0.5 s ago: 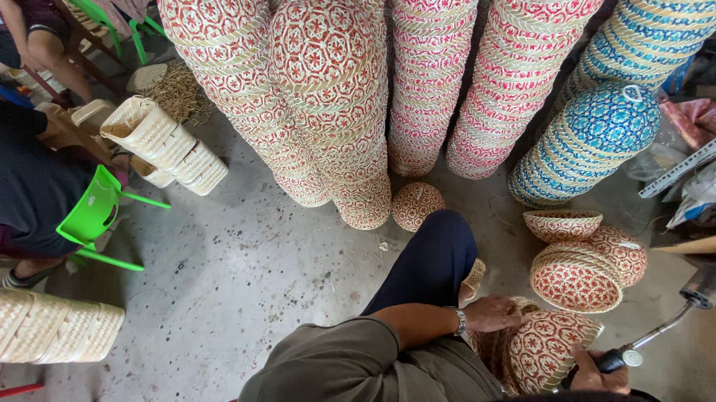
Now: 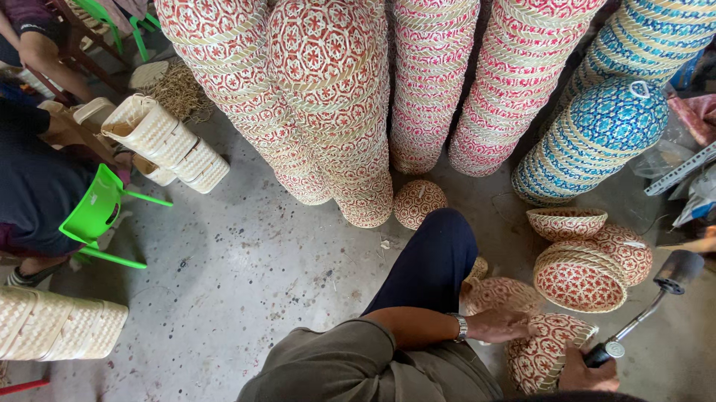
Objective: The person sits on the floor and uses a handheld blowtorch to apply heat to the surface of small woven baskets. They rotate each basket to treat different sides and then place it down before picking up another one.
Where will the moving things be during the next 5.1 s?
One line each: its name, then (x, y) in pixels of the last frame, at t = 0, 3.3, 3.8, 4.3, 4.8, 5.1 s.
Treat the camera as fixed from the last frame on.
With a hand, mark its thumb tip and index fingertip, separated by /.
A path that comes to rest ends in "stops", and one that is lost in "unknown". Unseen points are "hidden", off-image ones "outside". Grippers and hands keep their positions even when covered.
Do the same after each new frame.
gas blowtorch with green hose: (638, 318) hidden hidden (685, 310) (668, 316) (707, 329)
red-patterned woven dome basket: (548, 352) (604, 165) (586, 168) (597, 139) (596, 141) (604, 153)
red-patterned woven dome basket: (500, 299) (513, 306) stops
left hand: (538, 334)/(534, 316) (558, 208)/(548, 188) (547, 204)/(532, 186) (554, 188)/(556, 174) (538, 179)/(535, 164) (539, 185)/(535, 169)

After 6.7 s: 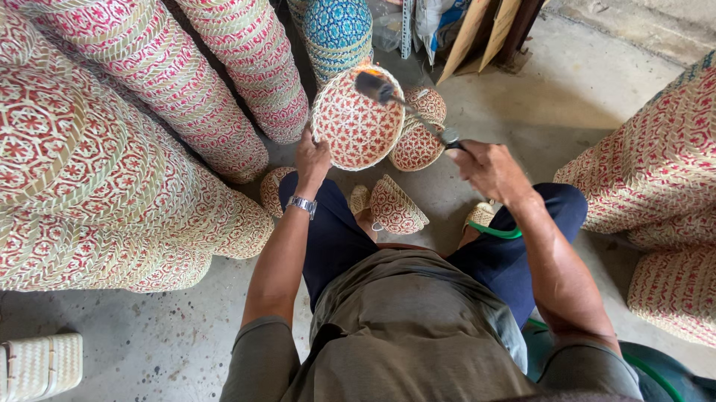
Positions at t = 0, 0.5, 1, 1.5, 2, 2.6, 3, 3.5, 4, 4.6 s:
gas blowtorch with green hose: (418, 116) (401, 132) (463, 90) (450, 103) (443, 98) (387, 136) (387, 150) (404, 133) (436, 132) (474, 62)
red-patterned woven dome basket: (357, 118) (356, 103) (397, 126) (428, 180) (416, 183) (357, 115) (316, 99) (310, 108) (314, 107) (375, 125)
left hand: (321, 142)/(315, 119) (339, 148)/(328, 136) (389, 177)/(387, 161) (385, 159)/(376, 138) (366, 172)/(362, 165) (329, 151)/(320, 145) (308, 150)/(289, 139) (301, 149)/(294, 145) (300, 150)/(288, 143) (328, 150)/(334, 144)
right hand: (452, 154)/(459, 164) (435, 167)/(444, 176) (440, 139)/(451, 141) (461, 155)/(476, 154) (457, 139)/(466, 147) (422, 168)/(431, 170) (426, 172)/(434, 168) (435, 173)/(440, 170) (468, 161)/(473, 175) (476, 123)/(486, 138)

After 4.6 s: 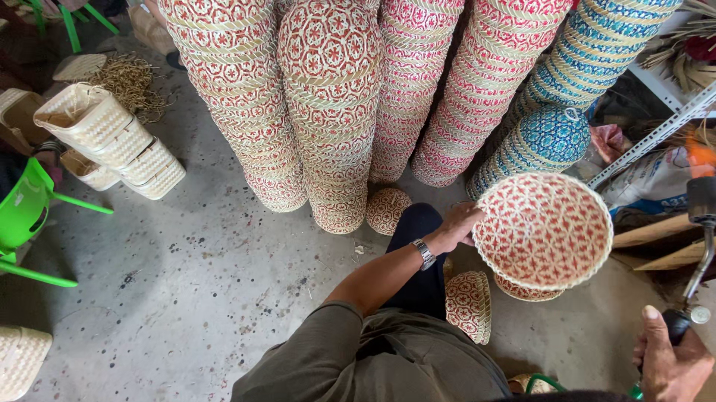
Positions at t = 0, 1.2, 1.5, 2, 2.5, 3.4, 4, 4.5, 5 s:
gas blowtorch with green hose: (700, 268) (659, 263) (662, 269) (671, 295) (682, 325) (618, 280) (581, 285) (644, 281) (606, 267)
red-patterned woven dome basket: (541, 231) (551, 284) (549, 283) (507, 242) (513, 200) (509, 151) (505, 136) (516, 163) (516, 169)
left hand: (485, 214)/(489, 212) (533, 335)/(556, 307) (524, 334)/(529, 329) (502, 244)/(507, 242) (494, 182)/(491, 197) (449, 131)/(465, 127) (441, 125)/(456, 121) (466, 129)/(469, 138) (488, 144)/(483, 160)
right hand: (648, 316)/(643, 335) (607, 312)/(618, 326) (610, 311)/(611, 331) (642, 305)/(637, 326) (638, 299)/(627, 316) (629, 342)/(617, 368) (605, 339)/(600, 366) (657, 338)/(641, 363) (632, 326)/(628, 351)

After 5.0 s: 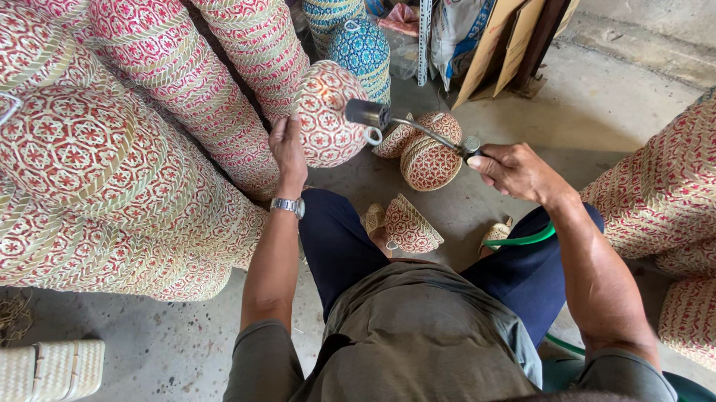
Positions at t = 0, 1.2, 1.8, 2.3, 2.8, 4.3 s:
gas blowtorch with green hose: (431, 133) (446, 151) (441, 139) (445, 162) (461, 126) (463, 115)
red-patterned woven dome basket: (329, 114) (319, 103) (339, 121) (325, 113) (332, 116) (273, 137)
left hand: (291, 113)/(301, 128) (275, 121)/(284, 107) (308, 123)/(319, 120) (288, 127)/(295, 118) (287, 132)/(296, 121) (235, 157)/(240, 146)
right hand: (475, 158)/(489, 175) (479, 176)/(497, 196) (481, 163)/(495, 181) (477, 176)/(496, 197) (490, 148)/(503, 172) (481, 144)/(481, 160)

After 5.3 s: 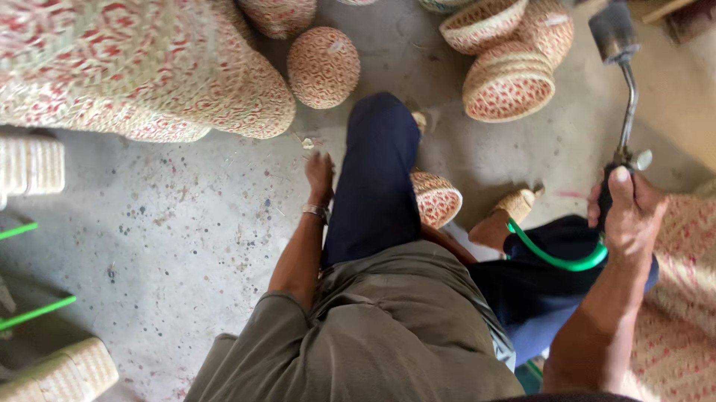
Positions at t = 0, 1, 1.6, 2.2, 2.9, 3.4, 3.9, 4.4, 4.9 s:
gas blowtorch with green hose: (629, 112) (671, 189) (661, 169) (666, 165) (688, 126) (701, 146) (644, 124) (617, 130) (605, 115)
red-patterned woven dome basket: (323, 67) (322, 46) (314, 44) (305, 48) (352, 71) stops
red-patterned woven dome basket: (431, 198) (431, 198) (431, 198) (431, 198) (431, 198) (448, 185) (516, 135) (513, 176) (505, 145)
red-patterned woven bowl basket: (439, 207) (439, 207) (439, 207) (439, 207) (439, 207) (449, 189) (510, 134) (495, 141) (477, 150)
left hand: (329, 151)/(324, 150) (358, 40)/(345, 33) (309, 28)/(308, 33) (300, 47)/(295, 43) (463, 159)/(452, 146) (436, 161)/(443, 145) (444, 166)/(448, 147) (501, 178)/(501, 163) (531, 150)/(522, 161)
right hand: (618, 169)/(603, 189) (650, 187)/(641, 200) (646, 158)/(647, 165) (631, 170)/(629, 177) (625, 168)/(621, 180) (642, 184)/(639, 191) (602, 167)/(604, 172) (576, 174)/(567, 183) (547, 171)/(562, 183)

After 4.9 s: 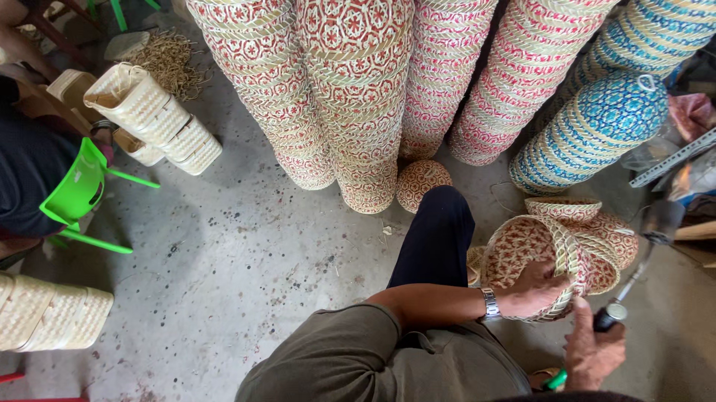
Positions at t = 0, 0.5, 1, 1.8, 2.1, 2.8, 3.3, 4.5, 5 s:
gas blowtorch with green hose: (634, 276) (619, 271) (676, 312) (676, 321) (679, 322) (610, 310) (665, 316) (706, 314) (682, 304)
red-patterned woven dome basket: (548, 266) (560, 280) (554, 291) (563, 189) (553, 174) (559, 147) (559, 139) (598, 173) (586, 181)
red-patterned woven bowl basket: (524, 262) (533, 279) (597, 332) (610, 343) stops
left hand: (569, 280)/(559, 287) (572, 284)/(564, 295) (554, 297)/(549, 300) (532, 144)/(519, 163) (519, 116)/(496, 140) (487, 130)/(521, 123) (490, 114)/(508, 113) (561, 138)/(540, 158) (548, 150)/(559, 147)
right hand: (579, 304)/(590, 326) (570, 302)/(600, 327) (629, 327)/(622, 345) (683, 389)/outside (678, 389)/outside (623, 373)/(616, 385) (659, 376)/(647, 398) (704, 375)/outside (678, 371)/(677, 384)

